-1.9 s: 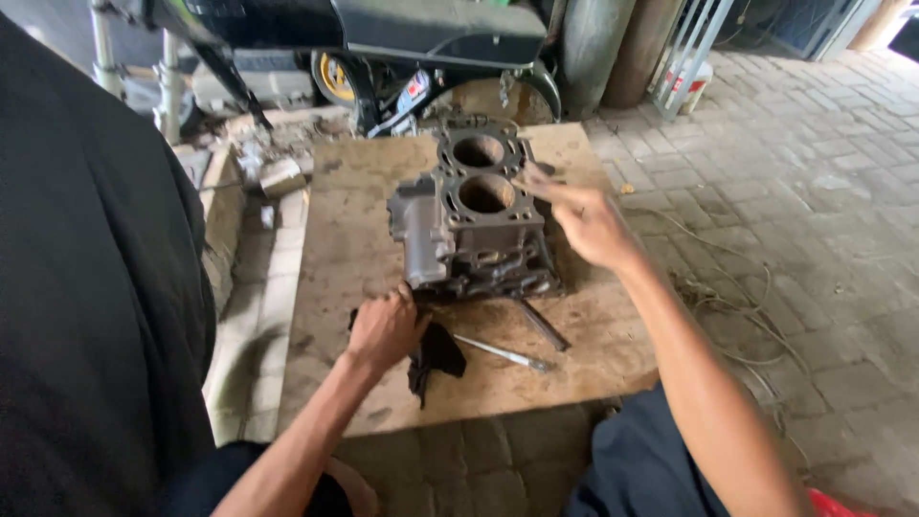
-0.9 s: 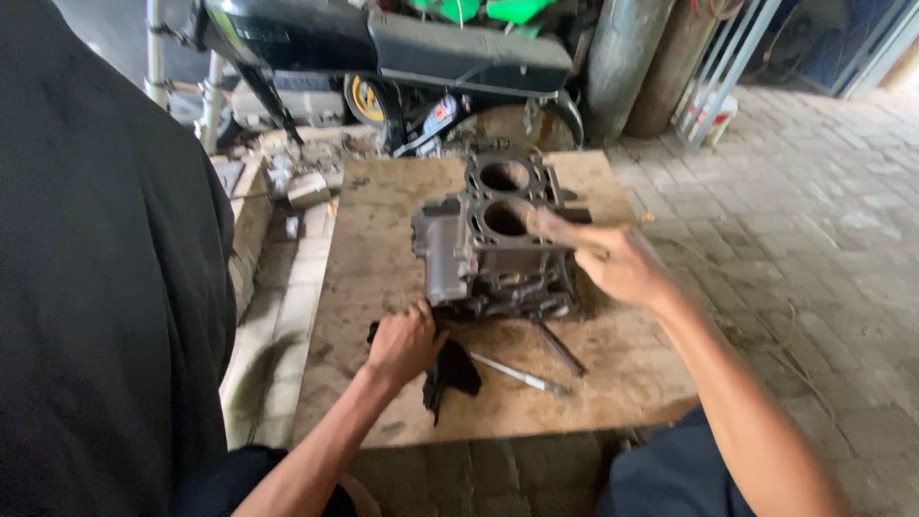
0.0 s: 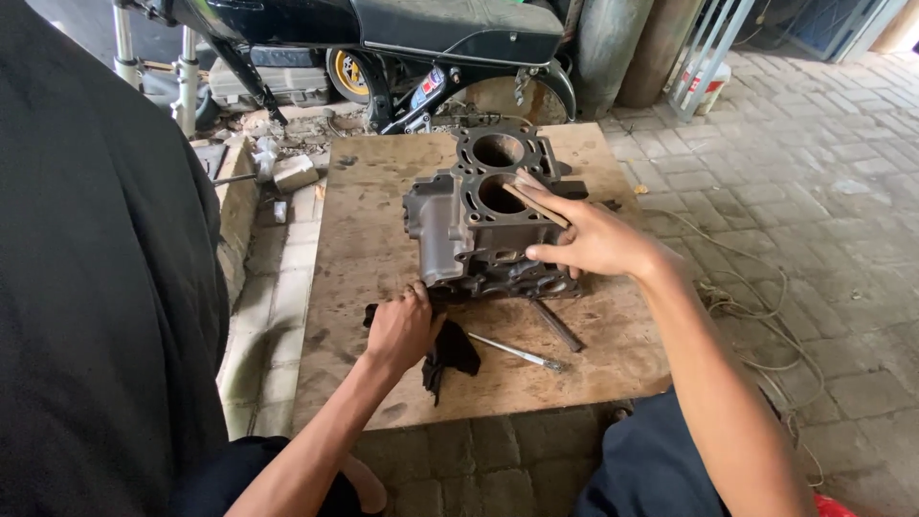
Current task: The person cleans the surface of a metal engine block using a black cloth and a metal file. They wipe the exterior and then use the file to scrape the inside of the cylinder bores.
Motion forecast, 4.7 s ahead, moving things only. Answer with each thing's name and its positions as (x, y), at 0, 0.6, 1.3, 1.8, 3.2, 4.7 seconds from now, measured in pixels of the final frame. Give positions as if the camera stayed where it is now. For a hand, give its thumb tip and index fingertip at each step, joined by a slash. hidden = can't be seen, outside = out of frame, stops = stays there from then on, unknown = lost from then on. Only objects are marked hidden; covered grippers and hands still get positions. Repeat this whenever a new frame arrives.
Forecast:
flat brownish metal file: (537, 203) (545, 200) (583, 192) (552, 193) (561, 185) (561, 195)
left hand: (444, 315)/(413, 292) (447, 309)/(413, 294) (449, 312)/(415, 306) stops
right hand: (526, 253)/(514, 186) (524, 230)/(527, 186) (585, 202)/(578, 192) (535, 208)/(548, 202) (547, 187)/(566, 206) (547, 198)/(546, 197)

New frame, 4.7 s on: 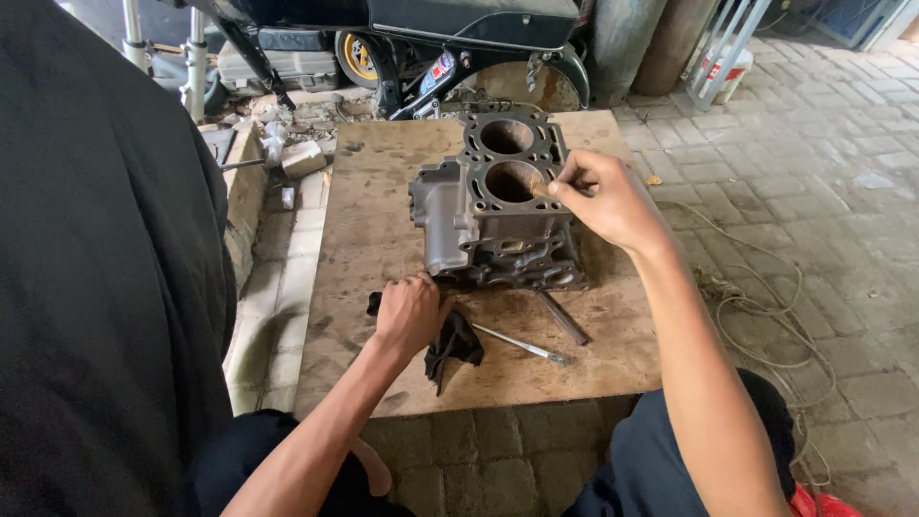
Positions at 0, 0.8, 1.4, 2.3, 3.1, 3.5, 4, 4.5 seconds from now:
flat brownish metal file: (572, 184) (570, 187) (568, 174) (564, 186) (574, 196) (566, 200) (571, 206) (567, 215)
right hand: (557, 187)/(556, 186) (553, 198)/(554, 196) (553, 182)/(568, 189) (565, 182)/(568, 194) (571, 214)/(547, 198) (581, 217)/(554, 189) (574, 229)/(533, 198) (554, 239)/(539, 209)

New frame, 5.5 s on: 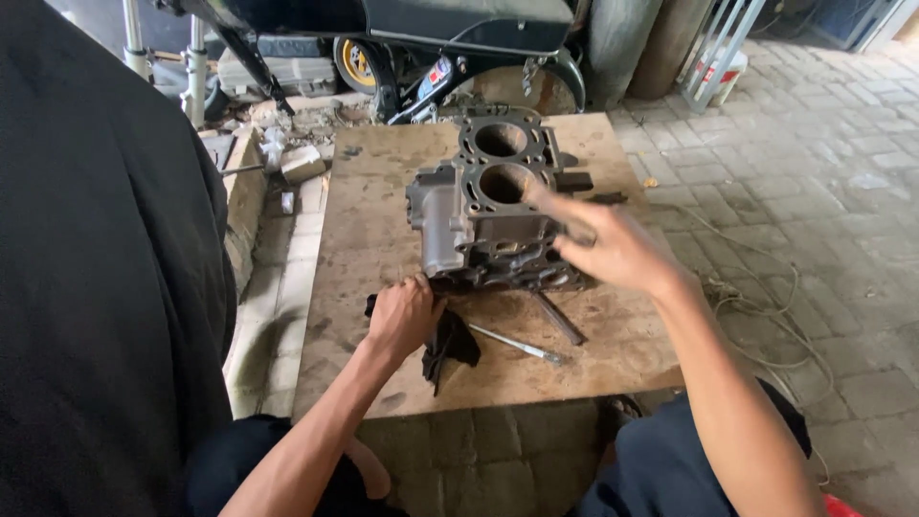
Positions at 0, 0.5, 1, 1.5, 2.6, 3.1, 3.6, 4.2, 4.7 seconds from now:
right hand: (558, 242)/(524, 197) (561, 238)/(542, 195) (563, 248)/(531, 204) (569, 249)/(537, 205) (561, 256)/(535, 212) (566, 250)/(543, 204) (567, 235)/(546, 189) (557, 235)/(537, 202) (571, 250)/(535, 211)

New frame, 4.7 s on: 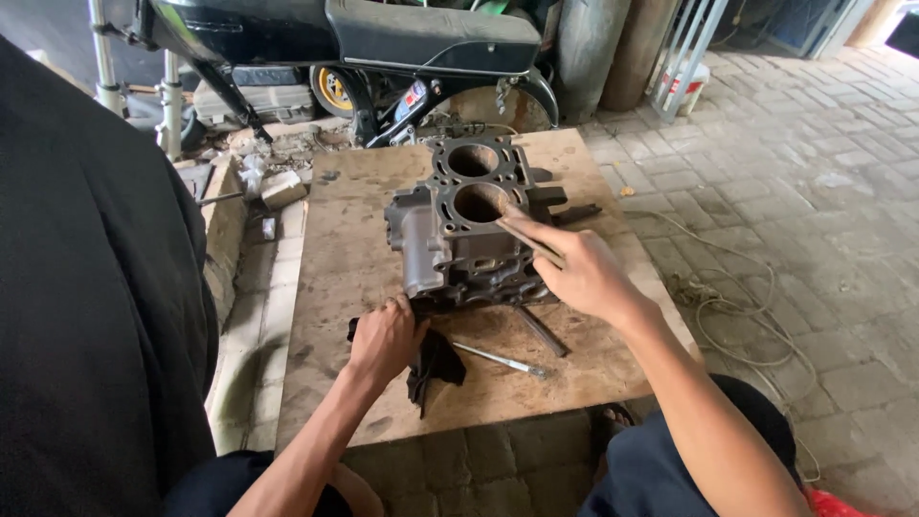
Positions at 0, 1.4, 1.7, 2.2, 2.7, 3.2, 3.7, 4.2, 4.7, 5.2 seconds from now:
flat brownish metal file: (530, 237) (535, 220) (535, 213) (535, 222) (531, 234) (536, 222) (530, 216) (536, 230) (534, 232) (518, 216)
right hand: (541, 260)/(504, 224) (541, 240)/(501, 208) (543, 238)/(509, 201) (542, 241)/(502, 204) (544, 253)/(505, 221) (539, 248)/(506, 209) (538, 248)/(506, 197) (545, 258)/(516, 219) (553, 271)/(521, 227) (527, 251)/(490, 189)

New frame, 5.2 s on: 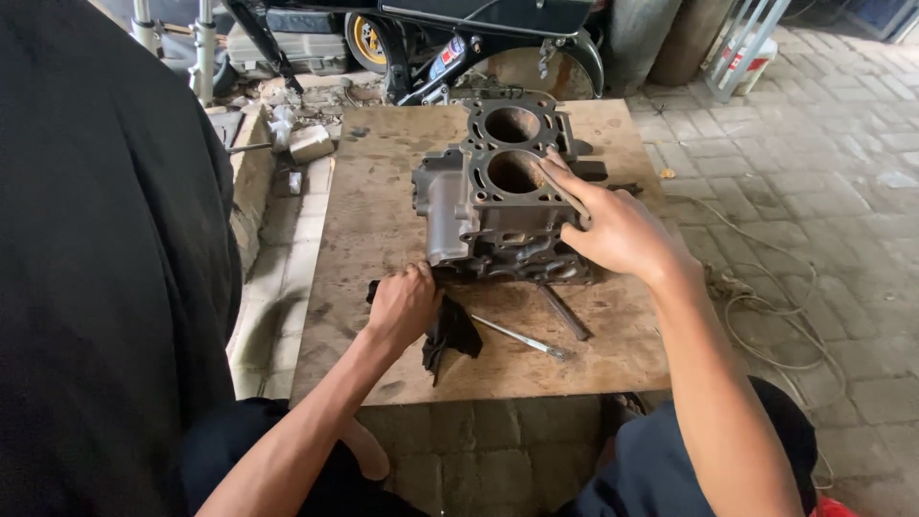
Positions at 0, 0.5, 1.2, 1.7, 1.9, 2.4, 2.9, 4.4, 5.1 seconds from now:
flat brownish metal file: (561, 191) (555, 198) (553, 199) (554, 207) (547, 206) (553, 212) (560, 224) (526, 211) (522, 357)
right hand: (567, 230)/(533, 159) (540, 276)/(531, 170) (537, 270)/(537, 178) (533, 287)/(546, 182) (524, 281)/(534, 183) (529, 281)/(540, 190) (539, 279)/(547, 200) (508, 253)/(518, 189) (525, 362)/(512, 357)

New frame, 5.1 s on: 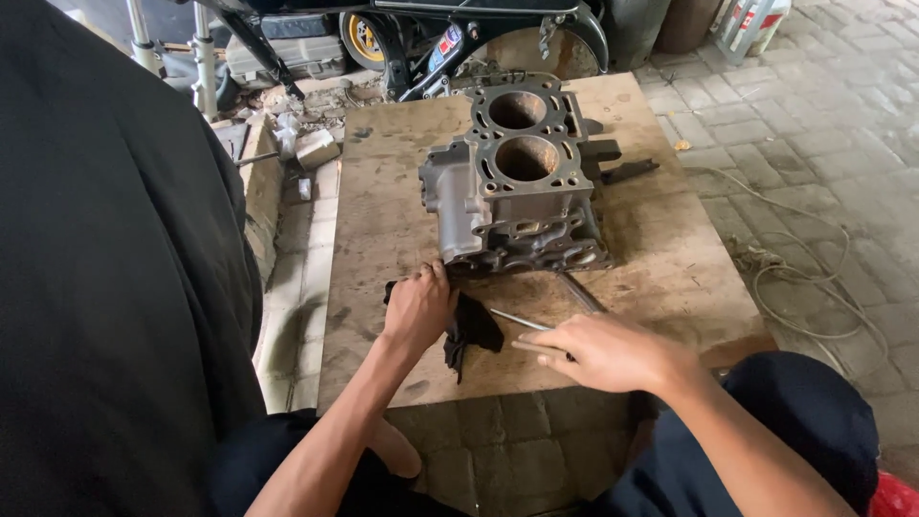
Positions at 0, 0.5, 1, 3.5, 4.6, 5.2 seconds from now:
flat brownish metal file: (541, 349) (583, 323) (603, 334) (567, 285) (577, 256) (618, 191)
left hand: (459, 291)/(432, 272) (448, 311)/(442, 302) (526, 484)/(510, 480) (500, 377)/(471, 383) (506, 360)/(489, 373) (512, 356)/(524, 363)
right hand: (545, 354)/(531, 349) (581, 333)/(567, 316) (598, 347)/(581, 323) (557, 290)/(537, 264) (556, 265)/(583, 274) (623, 213)/(619, 216)

